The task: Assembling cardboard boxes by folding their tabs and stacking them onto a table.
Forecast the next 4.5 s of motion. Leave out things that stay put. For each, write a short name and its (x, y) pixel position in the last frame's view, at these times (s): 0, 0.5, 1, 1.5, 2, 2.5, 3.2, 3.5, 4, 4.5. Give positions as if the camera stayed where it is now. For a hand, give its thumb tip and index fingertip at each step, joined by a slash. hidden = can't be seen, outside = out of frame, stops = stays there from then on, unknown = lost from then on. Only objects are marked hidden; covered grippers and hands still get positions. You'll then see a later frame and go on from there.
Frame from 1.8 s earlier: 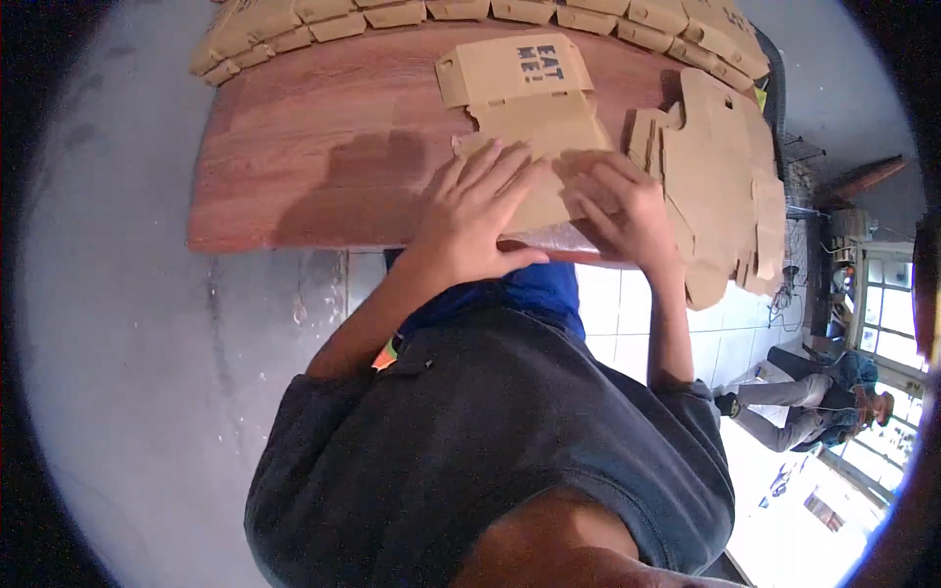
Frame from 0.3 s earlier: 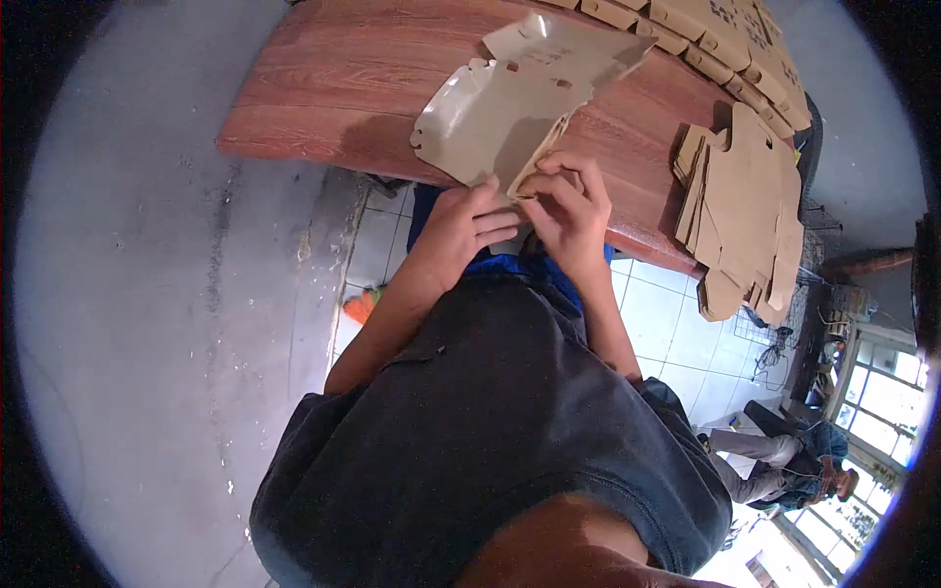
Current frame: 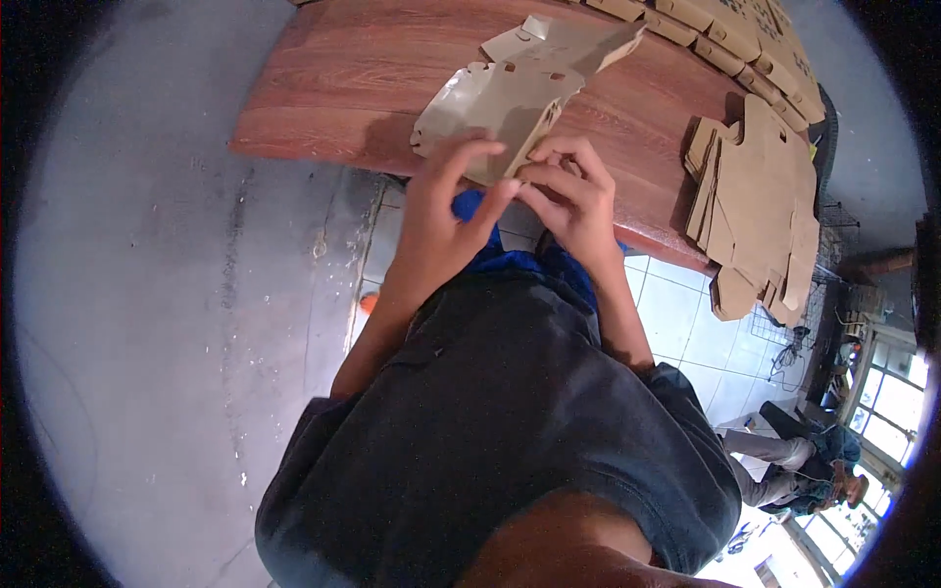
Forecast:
small cardboard box printed EAT ME: (518, 96) (533, 80) (518, 67) (541, 94) (534, 94) (525, 78) (518, 85) (559, 83) (525, 145) (525, 159)
left hand: (503, 172)/(493, 162) (504, 144)/(505, 153) (503, 140)/(503, 142) (513, 159)/(510, 128) (494, 128)/(497, 115) (502, 122)/(502, 94) (513, 149)/(521, 124) (574, 138)/(582, 122) (579, 121)/(589, 114) (560, 118)/(570, 100)
right hand: (517, 187)/(522, 173) (510, 171)/(522, 170) (516, 159)/(526, 152) (544, 138)/(562, 118) (538, 140)/(535, 119) (499, 180)/(533, 101) (579, 125)/(628, 83) (596, 148)/(603, 121) (603, 146)/(605, 124) (575, 152)/(585, 123)

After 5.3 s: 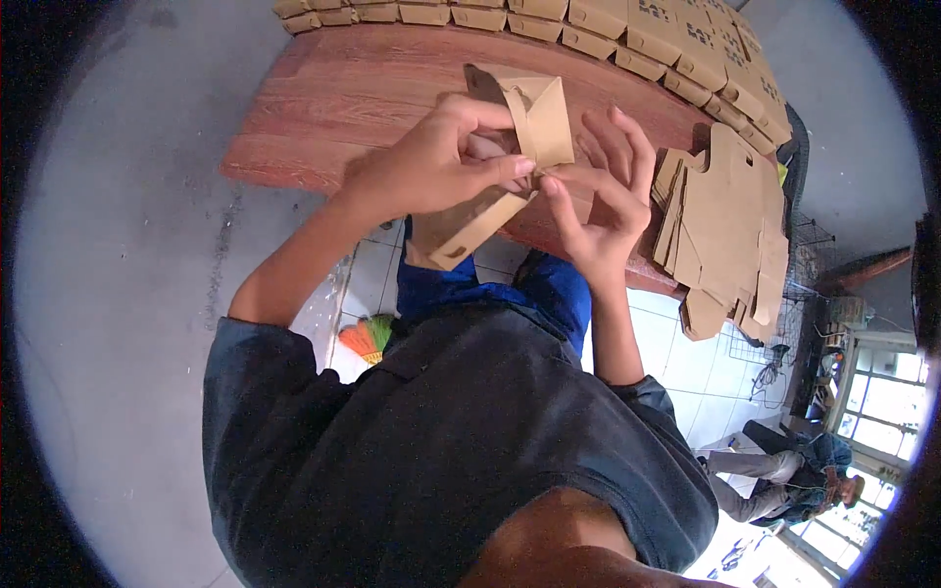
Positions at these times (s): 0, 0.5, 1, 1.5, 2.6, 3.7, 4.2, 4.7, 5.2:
small cardboard box printed EAT ME: (507, 159) (488, 179) (499, 162) (521, 158) (474, 158) (467, 150) (489, 146) (467, 156) (492, 151)
left hand: (531, 171)/(536, 148) (528, 172)/(530, 154) (550, 151)/(540, 134) (556, 172)/(542, 133) (501, 223)/(500, 219) (490, 223)/(501, 216) (474, 234)/(492, 202) (411, 209)/(414, 208) (449, 216)/(451, 206)
right hand: (534, 186)/(545, 173) (539, 171)/(551, 165) (551, 163)/(545, 170) (533, 228)/(539, 213) (515, 236)/(521, 212) (488, 247)/(518, 217) (521, 229)/(545, 198) (476, 212)/(485, 182) (460, 211)/(475, 208)

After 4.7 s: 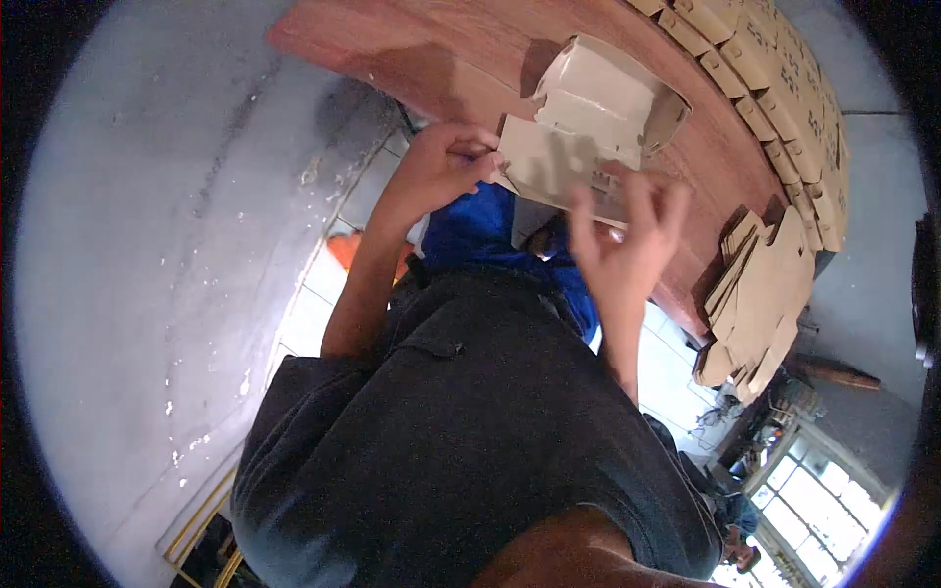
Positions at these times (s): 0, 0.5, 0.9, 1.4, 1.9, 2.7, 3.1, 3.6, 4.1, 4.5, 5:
small cardboard box printed EAT ME: (588, 129) (618, 139) (641, 147) (650, 156) (679, 161) (677, 160) (679, 164) (698, 184) (676, 148) stops
left hand: (497, 154)/(496, 153) (541, 182)/(543, 170) (574, 209)/(574, 185) (593, 214)/(586, 206) (607, 213)/(602, 185) (612, 218)/(605, 185) (608, 220)/(603, 182) (607, 220)/(606, 193) (615, 186)/(606, 157) (619, 184)/(623, 157) (614, 177)/(623, 172)
right hand: (580, 194)/(604, 169) (559, 184)/(575, 186) (594, 220)/(605, 219) (622, 235)/(631, 231) (626, 225)/(623, 225) (622, 228)/(620, 228) (621, 231)/(620, 228) (623, 225)/(620, 218) (619, 194)/(618, 187) (613, 181)/(611, 174) (665, 232)/(693, 193)

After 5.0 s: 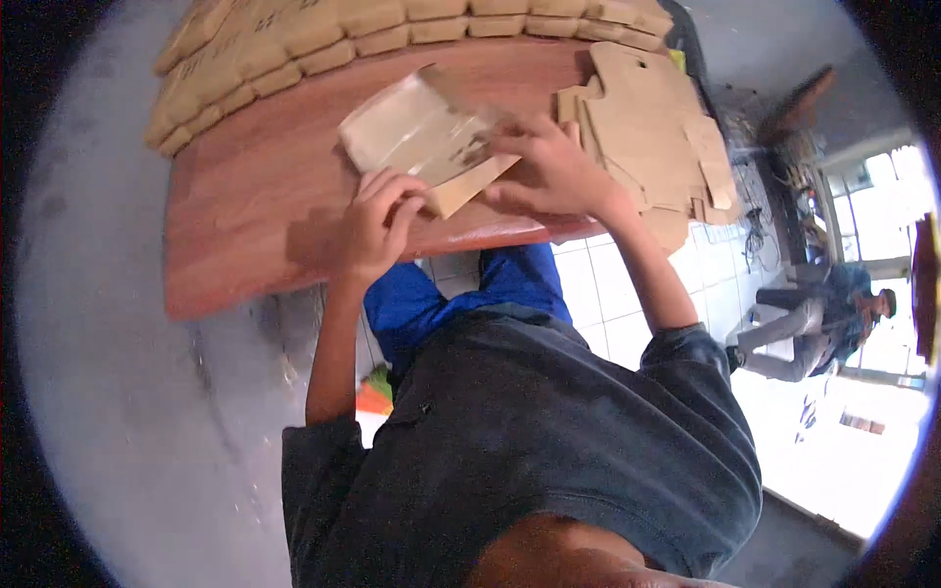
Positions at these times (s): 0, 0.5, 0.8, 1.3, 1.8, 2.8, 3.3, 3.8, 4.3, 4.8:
small cardboard box printed EAT ME: (429, 143) (443, 147) (452, 161) (456, 170) (552, 208) (503, 168) (410, 178) (499, 151) (597, 199) (242, 23)
left hand: (419, 205)/(422, 195) (415, 186)/(380, 162) (426, 203)/(383, 179) (430, 211)/(387, 152) (502, 237)/(471, 132) (436, 198)/(408, 126) (366, 196)/(333, 157) (462, 177)/(403, 117) (550, 234)/(511, 128) (221, 47)/(206, 41)
right hand: (495, 195)/(483, 146) (484, 166)/(510, 114) (487, 185)/(511, 143) (495, 195)/(524, 127) (579, 270)/(639, 211) (530, 223)/(564, 140) (456, 222)/(460, 147) (530, 206)/(552, 110) (640, 224)/(650, 166) (512, 217)/(532, 168)

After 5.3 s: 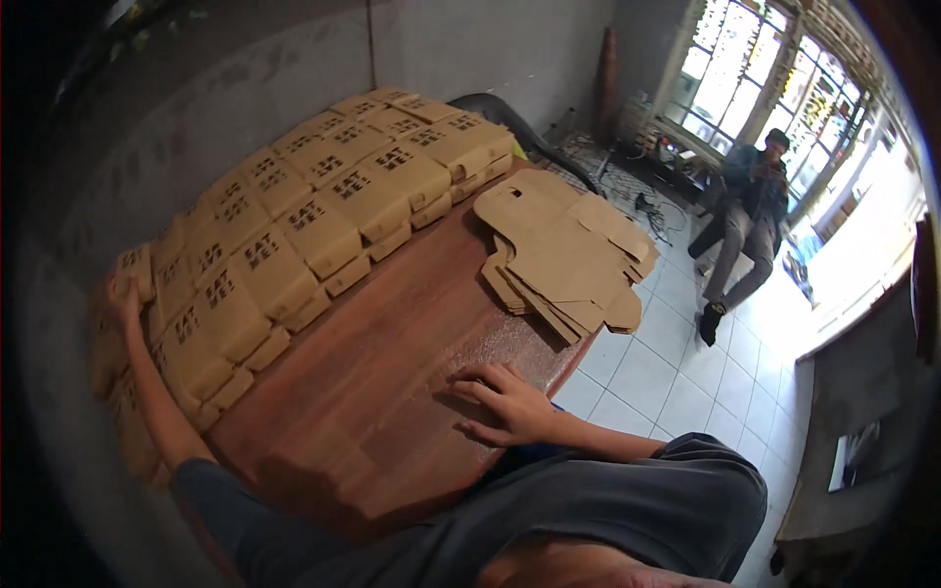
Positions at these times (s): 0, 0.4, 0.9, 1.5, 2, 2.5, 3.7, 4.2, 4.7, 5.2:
small cardboard box printed EAT ME: (132, 276) (133, 275) (144, 272) (140, 271) (146, 271) (140, 272) (140, 258) stops
large cardboard box blank with handle slot: (566, 250) (566, 250) (566, 250) (566, 250) (566, 250) (566, 250) (559, 248) (524, 276) (533, 282) (553, 300)
left hand: (135, 270)/(120, 273) (139, 265)/(123, 279) (155, 272)/(134, 284) (153, 274)/(131, 278) (168, 282)/(154, 282) (173, 281)/(155, 284) (513, 385)/(501, 367) (574, 364)/(549, 304) (584, 369)/(574, 346) (599, 375)/(586, 359)
right hand: (467, 419)/(453, 381) (467, 423)/(449, 387) (466, 423)/(450, 390) (467, 425)/(451, 392) (467, 426)/(450, 395) (470, 424)/(453, 394) (574, 317)/(570, 274) (580, 353)/(555, 305) (600, 331)/(582, 294) (601, 350)/(604, 330)

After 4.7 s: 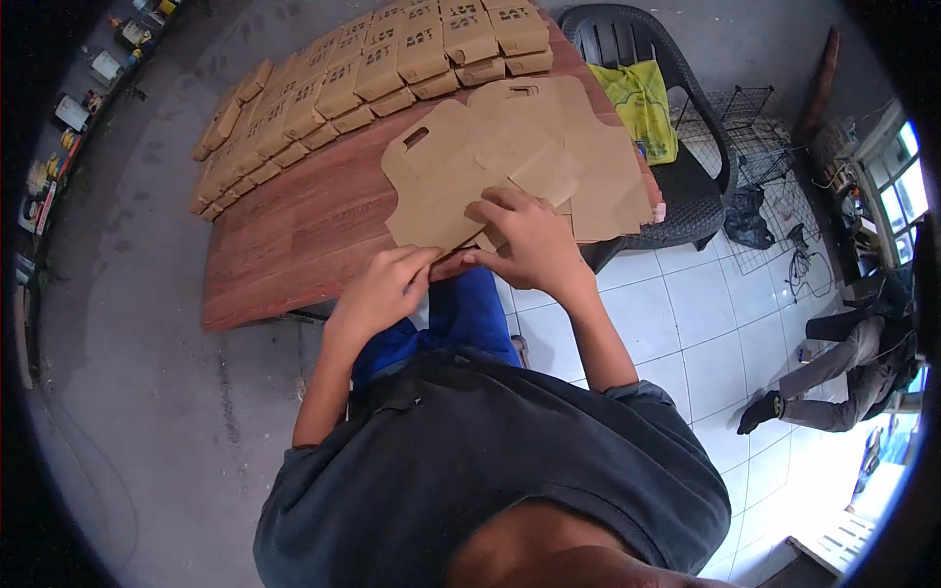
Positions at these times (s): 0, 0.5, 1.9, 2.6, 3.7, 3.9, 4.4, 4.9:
large cardboard box blank with handle slot: (463, 176) (453, 199) (390, 226) (310, 205) (288, 181) (288, 189) (295, 205) (304, 214)
left hand: (426, 276)/(439, 251) (423, 288)/(424, 266) (326, 257)/(329, 250) (256, 229)/(252, 221) (223, 214)/(206, 201) (211, 240)/(223, 208) (230, 200)/(240, 164) (241, 189)/(261, 150)
right hand: (478, 257)/(480, 209) (454, 272)/(453, 251) (411, 320)/(393, 288) (352, 217)/(331, 178) (293, 166)/(315, 117) (287, 154)/(314, 102) (275, 175)/(302, 115) (298, 184)/(290, 153)

